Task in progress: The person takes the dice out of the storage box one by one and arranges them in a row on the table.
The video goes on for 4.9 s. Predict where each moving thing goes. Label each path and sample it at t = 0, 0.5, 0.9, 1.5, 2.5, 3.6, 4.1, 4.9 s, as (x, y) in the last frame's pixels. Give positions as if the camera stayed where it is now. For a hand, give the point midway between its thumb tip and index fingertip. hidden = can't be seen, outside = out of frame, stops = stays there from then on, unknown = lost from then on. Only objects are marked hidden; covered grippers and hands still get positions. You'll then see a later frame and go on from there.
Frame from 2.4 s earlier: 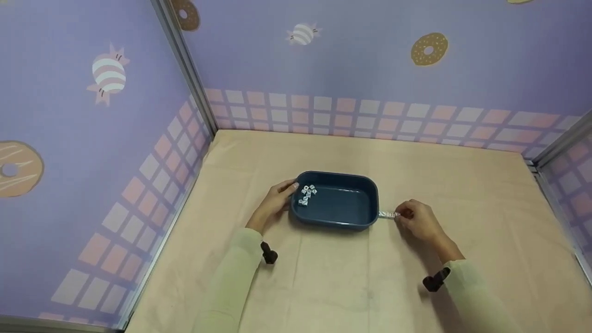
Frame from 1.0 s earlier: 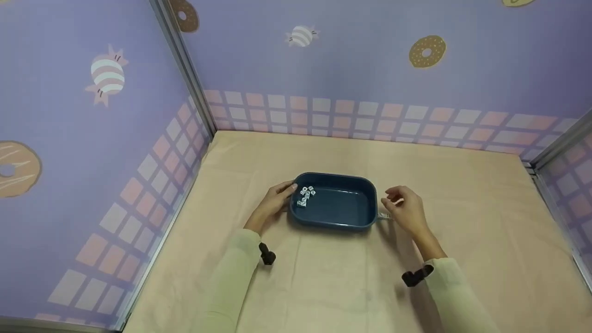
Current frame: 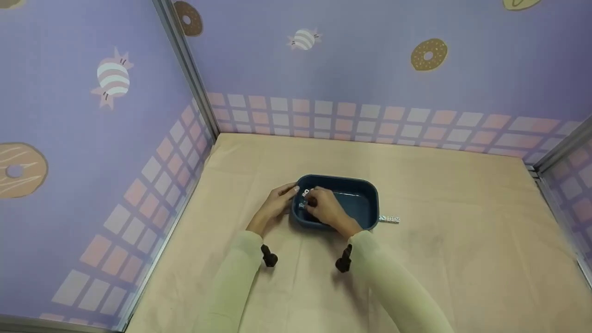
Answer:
small white die: (306, 206) (306, 206) (306, 208) (325, 198) (405, 215) (403, 220) stops
right hand: (301, 200) (301, 203) (302, 204) (322, 196) (402, 212) (396, 218) (377, 198) (304, 193)

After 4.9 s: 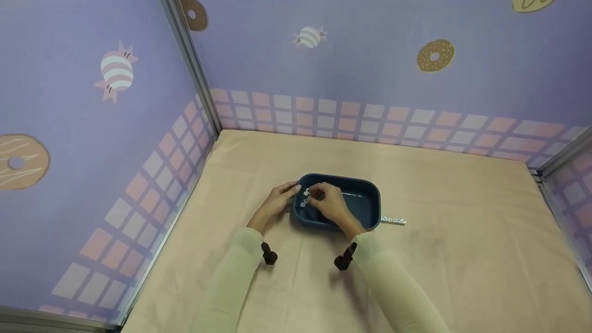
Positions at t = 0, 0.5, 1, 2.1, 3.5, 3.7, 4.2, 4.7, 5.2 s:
small white die: (302, 204) (303, 206) (305, 210) (401, 207) (408, 222) stops
right hand: (305, 192) (300, 202) (301, 205) (398, 204) (401, 220) (401, 220) (400, 216) (356, 194) (310, 192)

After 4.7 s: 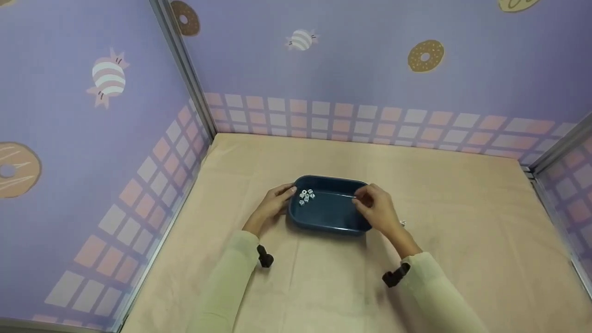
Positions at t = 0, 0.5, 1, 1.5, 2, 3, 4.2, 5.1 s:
small white die: (302, 203) (302, 203) (301, 203) (301, 209) (311, 203) (406, 215) (407, 222) hidden
right hand: (351, 195) (306, 194) (298, 200) (298, 204) (308, 199) (401, 212) (402, 220) (361, 193)

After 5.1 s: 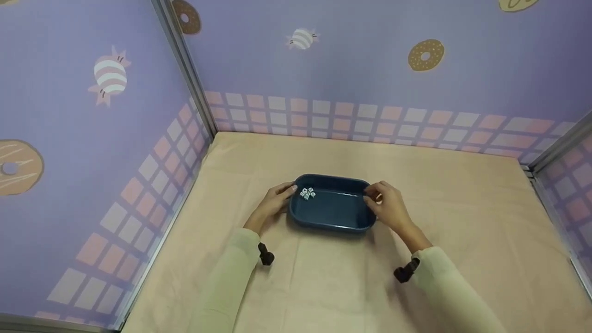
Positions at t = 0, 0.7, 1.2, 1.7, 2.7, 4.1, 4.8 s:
small white die: (313, 194) (313, 194) (313, 194) (312, 195) (315, 202) (381, 190) (418, 215)
right hand: (361, 192) (314, 187) (310, 191) (309, 194) (312, 199) (376, 189) (412, 212)

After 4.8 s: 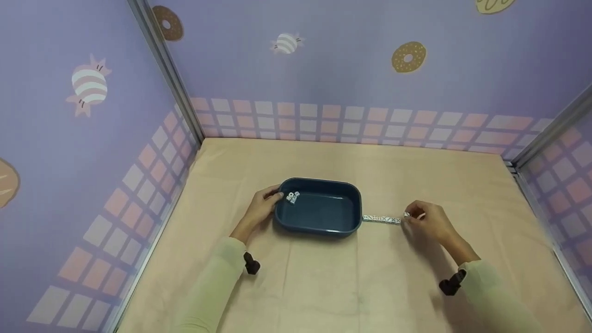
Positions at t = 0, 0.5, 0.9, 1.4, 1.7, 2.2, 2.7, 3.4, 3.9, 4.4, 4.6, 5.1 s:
small white die: (295, 197) (295, 197) (295, 197) (295, 197) (295, 197) (295, 197) (295, 197) (295, 197) (294, 201) (293, 206) (293, 205) (318, 201)
right hand: (401, 212) (401, 218) (398, 220) (397, 219) (395, 216) (361, 188) (311, 187) (290, 192) (289, 199) (290, 202) (289, 201) (315, 199)

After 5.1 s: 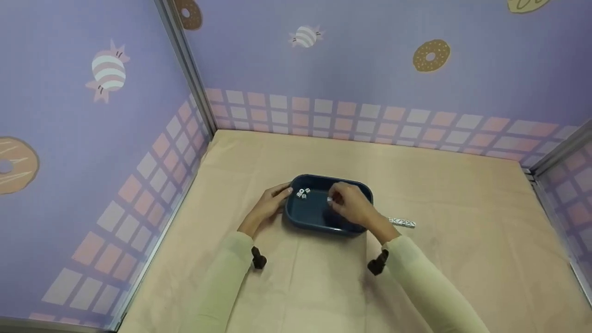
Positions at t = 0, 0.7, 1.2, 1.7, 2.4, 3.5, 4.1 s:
small white die: (329, 199) (413, 212) (420, 224) stops
right hand: (326, 196) (409, 209) (417, 221) (413, 222) (412, 223) (326, 185) (302, 186)

